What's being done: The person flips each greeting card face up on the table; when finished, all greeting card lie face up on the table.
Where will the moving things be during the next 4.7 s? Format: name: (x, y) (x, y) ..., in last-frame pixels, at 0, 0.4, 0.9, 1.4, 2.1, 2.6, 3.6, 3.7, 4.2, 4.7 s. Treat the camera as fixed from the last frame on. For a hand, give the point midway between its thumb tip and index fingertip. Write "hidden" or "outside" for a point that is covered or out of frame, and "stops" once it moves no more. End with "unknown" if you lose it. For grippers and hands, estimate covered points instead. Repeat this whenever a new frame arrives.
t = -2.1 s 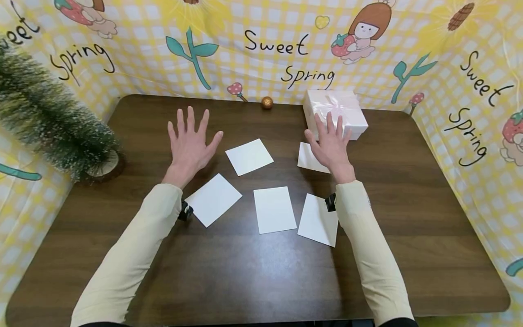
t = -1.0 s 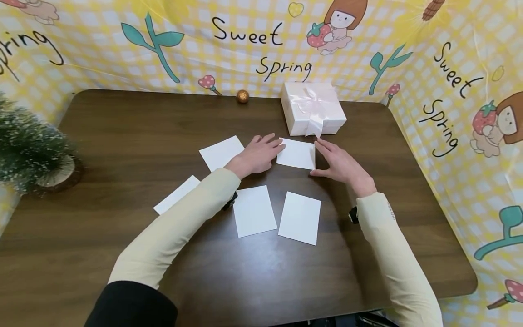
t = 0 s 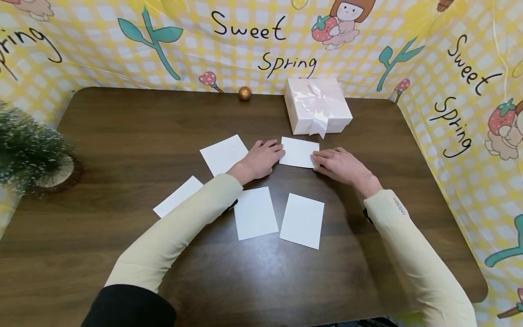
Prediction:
left hand: (270, 158) (274, 156) (270, 150) (270, 142) (264, 149) (261, 149) (276, 159) (278, 166) (280, 197) (276, 201)
right hand: (305, 163) (309, 155) (308, 140) (301, 149) (297, 157) (297, 159) (298, 162) (296, 167) (299, 206) (302, 227)

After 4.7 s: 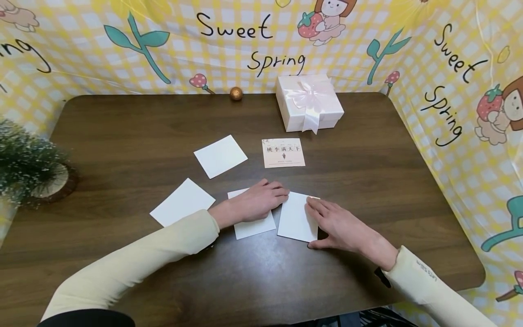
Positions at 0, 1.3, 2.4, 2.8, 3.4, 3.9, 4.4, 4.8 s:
dark purple greeting card: (298, 216) (301, 184) (293, 171) (294, 165) (297, 171) (295, 184) stops
left hand: (271, 199) (281, 184) (271, 167) (268, 162) (268, 175) (268, 190) stops
right hand: (298, 224) (309, 181) (296, 177) (292, 177) (305, 176) (303, 187) stops

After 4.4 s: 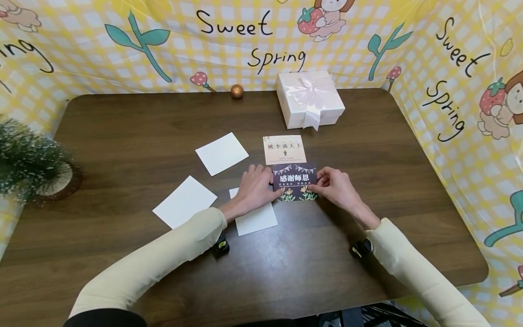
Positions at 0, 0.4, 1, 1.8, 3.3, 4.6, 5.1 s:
dark purple greeting card: (294, 182) (294, 184) (286, 185) (262, 187) stops
dark purple greeting card: (221, 153) (221, 153) (221, 153) (221, 153) (218, 152) (223, 140) (231, 139)
left hand: (268, 189) (267, 189) (257, 177) (190, 151) (188, 161) (195, 151) (203, 150)
right hand: (303, 184) (303, 185) (299, 174) (240, 157) (205, 171) (235, 135) (242, 148)

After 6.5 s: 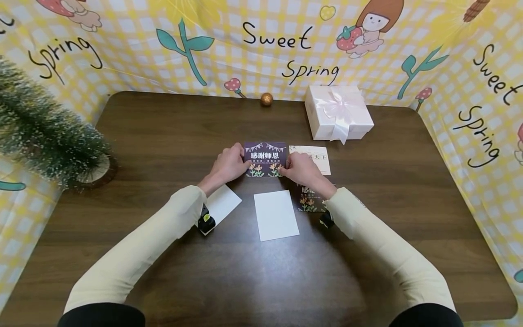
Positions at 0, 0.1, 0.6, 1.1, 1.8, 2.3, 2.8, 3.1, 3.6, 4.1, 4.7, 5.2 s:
cream greeting card: (276, 215) (276, 215) (276, 215) (276, 215) (276, 215) (276, 215) (275, 211) (274, 202) (273, 190) (273, 185) (275, 187) (271, 193)
left hand: (239, 160) (239, 161) (241, 163) (249, 185) (247, 204) (245, 204) (246, 205) (249, 204) (251, 196) (256, 193) (254, 192) (249, 198)
right hand: (275, 173) (275, 173) (274, 173) (270, 186) (278, 218) (278, 222) (284, 223) (285, 209) (279, 183) (279, 193) (276, 202) (272, 207)

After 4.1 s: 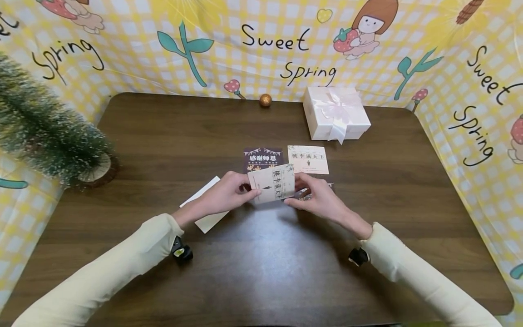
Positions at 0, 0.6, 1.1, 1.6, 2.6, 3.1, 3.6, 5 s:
cream greeting card: (272, 183) (274, 185) (270, 191) (269, 194) (268, 196) (251, 203) stops
pale blue calligraphy greeting card: (207, 204) (207, 204) (207, 204) (207, 204) (207, 204) (207, 204) (207, 204) (189, 204)
left hand: (255, 191) (253, 190) (248, 197) (247, 200) (246, 203) (227, 190) (188, 185) (182, 200)
right hand: (277, 191) (275, 200) (271, 206) (273, 211) (274, 211) (255, 194) (217, 195) (194, 224)

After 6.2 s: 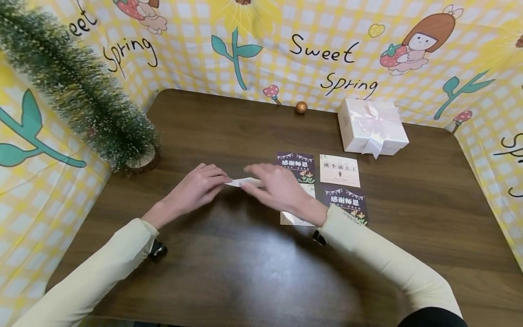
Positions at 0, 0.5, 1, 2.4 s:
pale blue calligraphy greeting card: (242, 183) (251, 174) (254, 171) (247, 182)
left hand: (221, 185) (225, 180) (229, 177) (221, 175)
right hand: (236, 178) (263, 163) (263, 175) (257, 186)

